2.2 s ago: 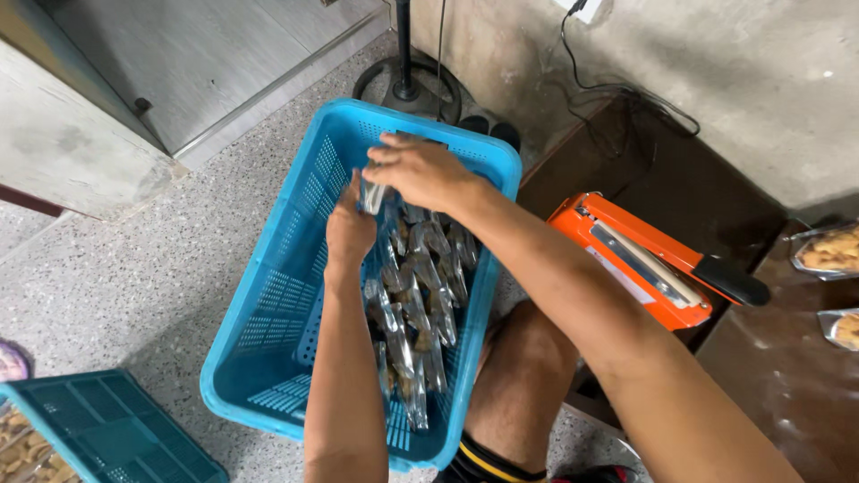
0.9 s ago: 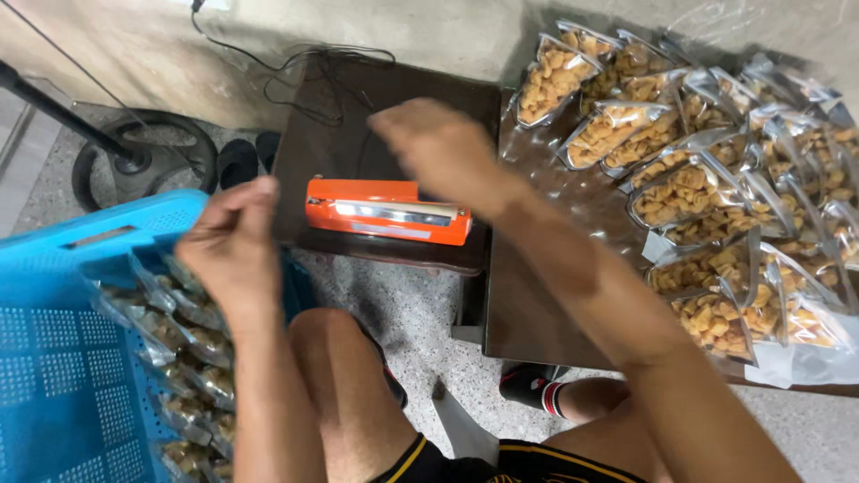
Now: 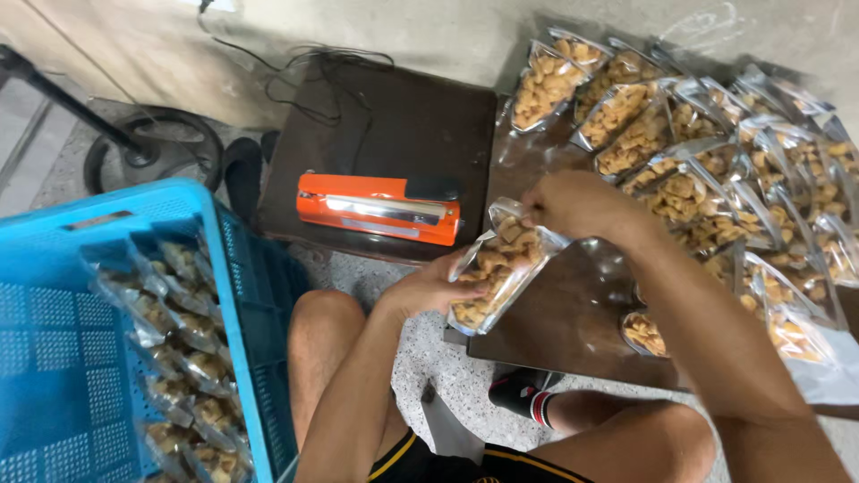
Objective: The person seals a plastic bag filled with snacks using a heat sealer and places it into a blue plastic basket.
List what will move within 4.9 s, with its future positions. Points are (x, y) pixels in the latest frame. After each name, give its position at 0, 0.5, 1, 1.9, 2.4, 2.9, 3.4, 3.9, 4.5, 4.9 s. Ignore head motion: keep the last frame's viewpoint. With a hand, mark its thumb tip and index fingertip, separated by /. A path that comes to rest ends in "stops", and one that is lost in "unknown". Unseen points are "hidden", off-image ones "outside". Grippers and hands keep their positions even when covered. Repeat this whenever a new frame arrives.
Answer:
clear snack bag: (499, 268) (378, 260) (365, 258) (364, 253) (378, 267) (328, 321) outside (58, 336) (78, 334) (90, 332)
clear snack bag: (646, 333) (646, 333) (646, 333) (646, 333) (646, 333) (646, 333) (646, 333) (646, 333) (646, 333) (629, 319)
left hand: (486, 288)/(486, 244) (370, 243)/(386, 240) (355, 242)/(371, 242) (353, 239)/(370, 233) (366, 255)/(383, 252) (325, 346)/(331, 287) outside (94, 326)/(83, 329) (160, 260)/(157, 241) (528, 245)/(518, 235)
right hand: (528, 218)/(529, 213) (469, 213)/(435, 167) (465, 221)/(434, 183) (464, 225)/(433, 184) (477, 226)/(438, 178) (376, 245)/(378, 245) (5, 323)/outside (84, 342)/(28, 344) (205, 283)/(175, 265) (664, 256)/(663, 270)

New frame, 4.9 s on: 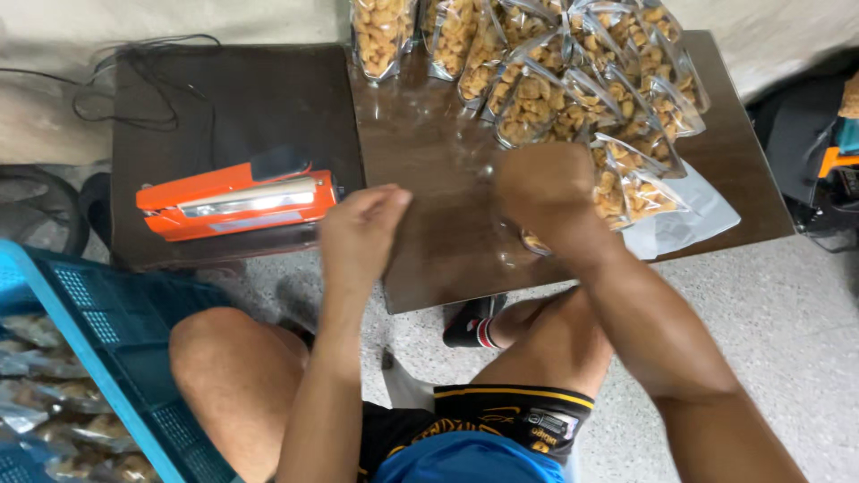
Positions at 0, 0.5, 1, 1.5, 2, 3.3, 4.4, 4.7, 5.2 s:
orange heat sealer: (238, 201) (238, 201) (238, 201) (234, 200) (249, 204) (258, 202) stops
clear snack bag: (540, 239) (503, 247) (354, 248) (293, 257) (293, 263) (310, 264) (87, 455) (144, 431) hidden
left hand: (402, 197)/(395, 190) (472, 265)/(451, 200) (326, 249)/(344, 251) (246, 251)/(271, 251) (242, 252)/(268, 256) (252, 291)/(277, 286) outside outside/(78, 466) (3, 459)/(2, 457)
right hand: (537, 168)/(542, 182) (551, 213)/(555, 216) (358, 173)/(321, 124) (343, 182)/(302, 151) (356, 198)/(318, 166) (348, 199)/(298, 151) outside outside (83, 429)/(16, 446)

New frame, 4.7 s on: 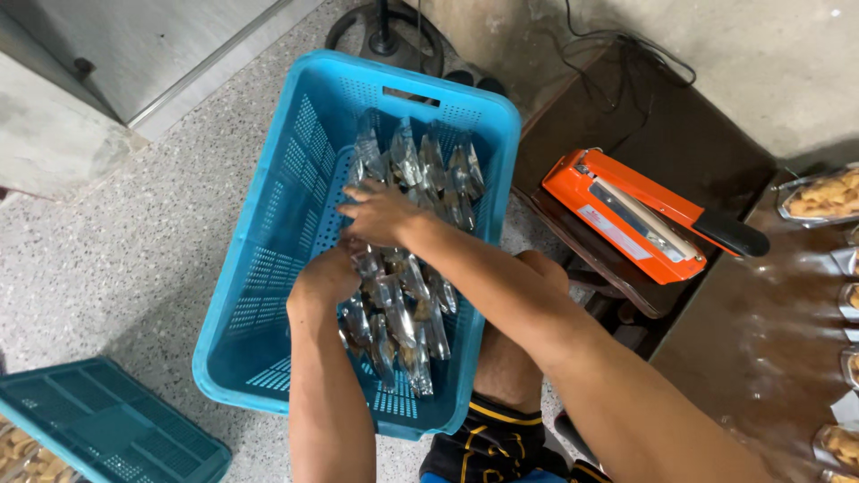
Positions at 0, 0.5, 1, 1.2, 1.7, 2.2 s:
clear snack bag: outside outside outside outside outside (676, 334)
left hand: (346, 275)/(359, 250) (411, 229)/(403, 224) (808, 353)/(794, 336) (829, 390)/(808, 374) (831, 405)/(834, 367) (703, 355)/(696, 329)
right hand: (347, 253)/(345, 242) (445, 257)/(419, 228) (795, 351)/(792, 321) outside outside (834, 316)/outside

